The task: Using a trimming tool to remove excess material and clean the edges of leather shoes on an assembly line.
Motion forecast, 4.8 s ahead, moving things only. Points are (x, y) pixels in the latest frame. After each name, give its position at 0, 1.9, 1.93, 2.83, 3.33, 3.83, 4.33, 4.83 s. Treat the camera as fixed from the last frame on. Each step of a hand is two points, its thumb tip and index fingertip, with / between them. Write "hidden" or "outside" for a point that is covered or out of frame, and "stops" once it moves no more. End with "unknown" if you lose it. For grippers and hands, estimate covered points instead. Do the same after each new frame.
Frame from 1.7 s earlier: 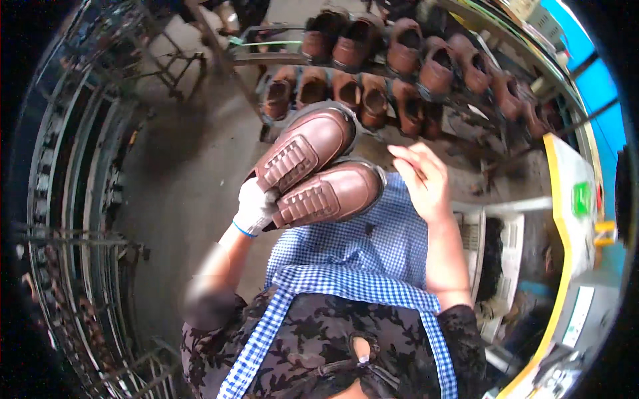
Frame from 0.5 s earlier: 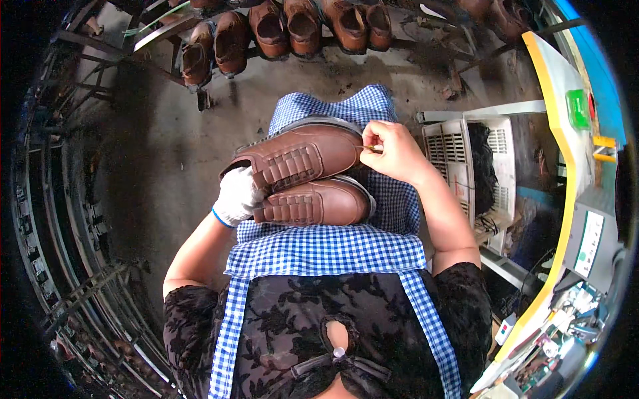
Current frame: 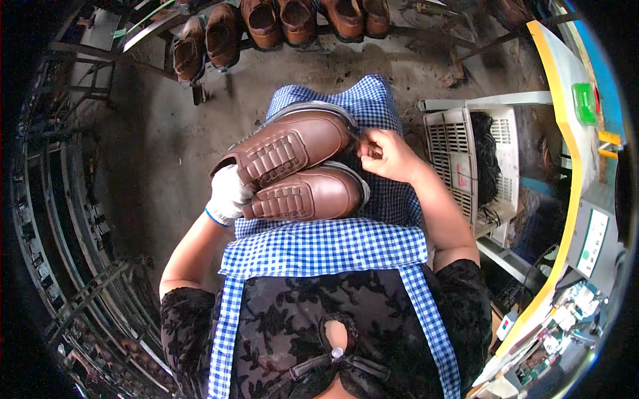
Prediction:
brown leather shoe: (288, 149) (308, 107) (315, 107) (331, 126) (330, 127) (328, 130) (329, 128) (318, 131)
brown leather shoe: (305, 196) (346, 157) (352, 160) (372, 168) (370, 169) (365, 170) (371, 166) (361, 172)
metal trimming knife: hidden (577, 89) (581, 91) (469, 103) (455, 135) (410, 122) (578, 175) (594, 105)
left hand: (260, 182)/(264, 161) (289, 161)/(282, 139) (291, 162)/(282, 145) (308, 170)/(317, 141) (307, 174)/(314, 147) (303, 177)/(313, 154) (302, 175)/(308, 158) (293, 181)/(294, 170)
right hand: (363, 156)/(368, 150) (582, 89)/(579, 88) (587, 96)/(583, 95) (451, 103)/(444, 101) (436, 120)/(440, 115) (413, 137)/(420, 131) (564, 144)/(565, 139) (592, 105)/(595, 113)

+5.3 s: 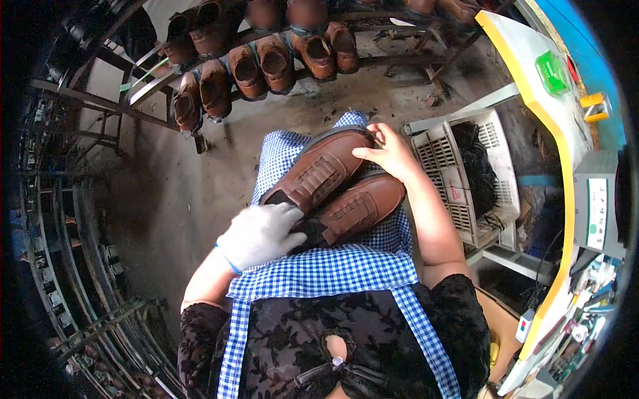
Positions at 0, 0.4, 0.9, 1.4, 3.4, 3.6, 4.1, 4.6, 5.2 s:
brown leather shoe: (321, 172) (295, 193) (290, 213) (288, 219) (289, 227) (285, 225) (284, 227) (281, 230) (279, 226)
metal trimming knife: hidden hidden hidden (330, 189) (397, 150) (388, 103) (317, 186) (311, 186) (326, 187)
left hand: (298, 236)/(298, 207) (324, 160)/(332, 127) (318, 188)/(321, 153) (315, 188)/(318, 157) (312, 207)/(316, 170) (303, 205)/(306, 166) (302, 206)/(301, 171) (301, 212)/(296, 172) (299, 207)/(291, 169)
right hand: (357, 151)/(371, 129) (341, 163)/(350, 129) (336, 169)/(334, 156) (344, 178)/(331, 165) (379, 134)/(379, 128) (396, 128)/(390, 108) (351, 200)/(323, 187) (345, 201)/(318, 188) (377, 201)/(341, 188)

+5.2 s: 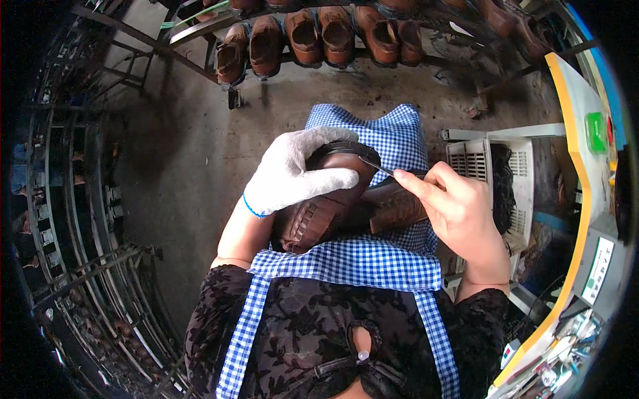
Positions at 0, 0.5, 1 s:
metal trimming knife: (383, 170) (365, 163) (367, 168)
right hand: (427, 196)/(400, 174) (389, 190)/(375, 164) (379, 192)/(372, 168)

